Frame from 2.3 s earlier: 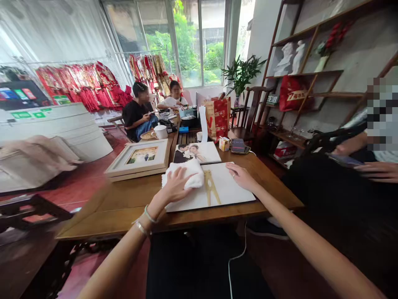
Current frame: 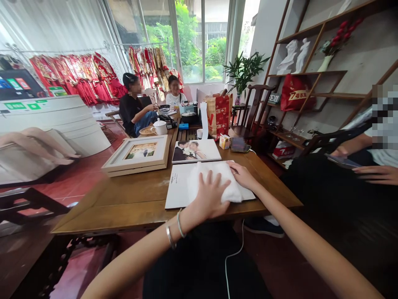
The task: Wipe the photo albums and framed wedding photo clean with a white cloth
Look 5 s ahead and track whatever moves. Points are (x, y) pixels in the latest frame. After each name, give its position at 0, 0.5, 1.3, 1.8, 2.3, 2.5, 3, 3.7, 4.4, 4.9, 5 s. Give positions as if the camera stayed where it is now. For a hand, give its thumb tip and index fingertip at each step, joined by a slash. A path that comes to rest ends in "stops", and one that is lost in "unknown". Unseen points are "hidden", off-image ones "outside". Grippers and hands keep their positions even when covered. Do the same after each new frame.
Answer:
white cloth: (214, 184) (217, 173) (227, 194) (216, 172) (218, 190) (212, 171) (212, 185) (202, 165) (202, 187) (198, 166) (198, 169)
left hand: (230, 204)/(231, 182) (233, 186)/(228, 171) (249, 214)/(242, 190) (228, 187)/(228, 172) (233, 212)/(236, 188) (224, 185)/(226, 170) (224, 206)/(229, 185) (213, 174)/(211, 168) (213, 208)/(217, 184) (208, 176)/(208, 167) (206, 181)/(209, 169)

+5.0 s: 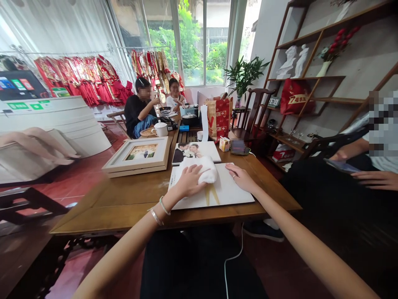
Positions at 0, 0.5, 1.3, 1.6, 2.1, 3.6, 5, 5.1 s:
white cloth: (197, 171) (194, 197) (181, 183) (180, 193) (179, 173) (186, 203) (195, 188) (197, 181)
left hand: (205, 183)/(208, 171) (199, 221)/(212, 195) (186, 198)/(195, 182) (183, 215)/(197, 193) (187, 184)/(190, 171) (195, 227)/(205, 198) (205, 206)/(210, 186) (207, 195)/(210, 179)

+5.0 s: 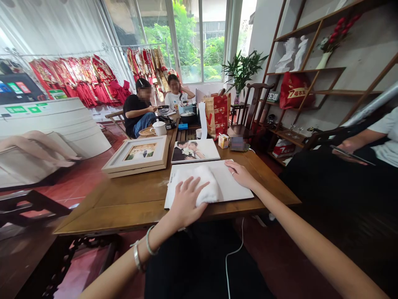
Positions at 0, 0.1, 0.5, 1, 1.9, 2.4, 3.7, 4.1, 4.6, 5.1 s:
white cloth: (195, 186) (196, 179) (201, 165) (208, 187) (211, 166) (220, 195) (225, 188) (217, 173) (233, 206) (216, 177)
left hand: (205, 203)/(209, 183) (207, 192)/(209, 176) (211, 174)/(211, 164) (222, 208)/(224, 187) (224, 179)/(222, 167) (239, 220)/(237, 194) (246, 208)/(237, 186) (233, 185)/(227, 172) (257, 231)/(249, 199) (233, 192)/(231, 176)

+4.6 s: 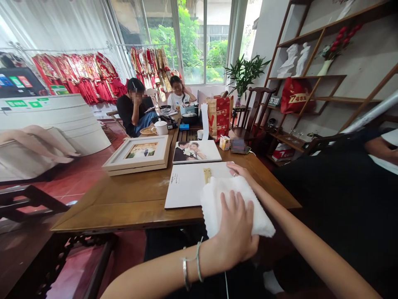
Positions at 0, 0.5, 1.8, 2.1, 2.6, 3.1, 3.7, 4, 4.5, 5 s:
white cloth: (235, 208) (218, 178) (211, 170) (215, 190) (209, 175) (204, 176) (205, 182) (201, 167) (194, 174) (190, 199)
left hand: (259, 234)/(250, 201) (234, 194)/(232, 178) (222, 183)/(224, 169) (229, 212)/(233, 189) (223, 188)/(224, 173) (216, 190)/(218, 173) (218, 197)/(221, 179) (213, 177)/(214, 165) (203, 187)/(207, 171) (199, 222)/(208, 194)

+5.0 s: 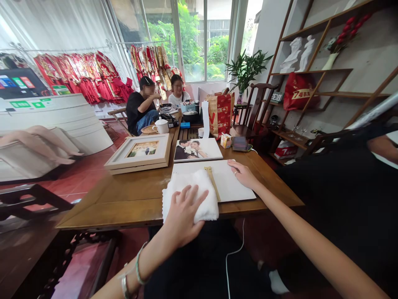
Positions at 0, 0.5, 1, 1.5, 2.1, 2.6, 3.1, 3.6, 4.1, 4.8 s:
white cloth: (190, 197) (186, 168) (181, 185) (178, 175) (178, 180) (182, 182) (188, 168) (189, 192) (194, 172) (203, 188)
left hand: (199, 220)/(208, 192) (195, 179)/(198, 165) (189, 203)/(197, 183) (186, 188)/(191, 173) (187, 193)/(192, 175) (193, 198)/(198, 178) (199, 181)/(202, 166) (198, 214)/(206, 187) (205, 184)/(208, 168) (215, 208)/(221, 186)

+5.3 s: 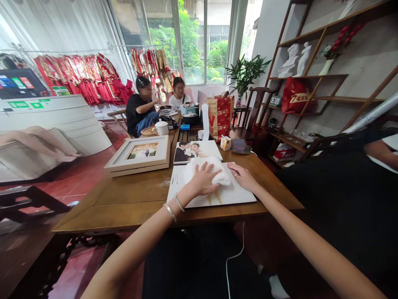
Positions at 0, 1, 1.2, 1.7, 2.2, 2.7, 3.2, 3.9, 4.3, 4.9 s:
white cloth: (207, 172) (217, 170) (216, 170) (230, 202) (219, 178) (216, 171) (225, 201) (213, 170) (216, 205) (208, 168)
left hand: (219, 185)/(222, 171) (229, 184)/(229, 169) (228, 183)/(229, 170) (255, 229)/(247, 198) (237, 193)/(231, 176) (228, 184)/(228, 170) (244, 227)/(246, 199) (225, 182)/(226, 170) (232, 229)/(237, 202) (221, 179)/(219, 166)

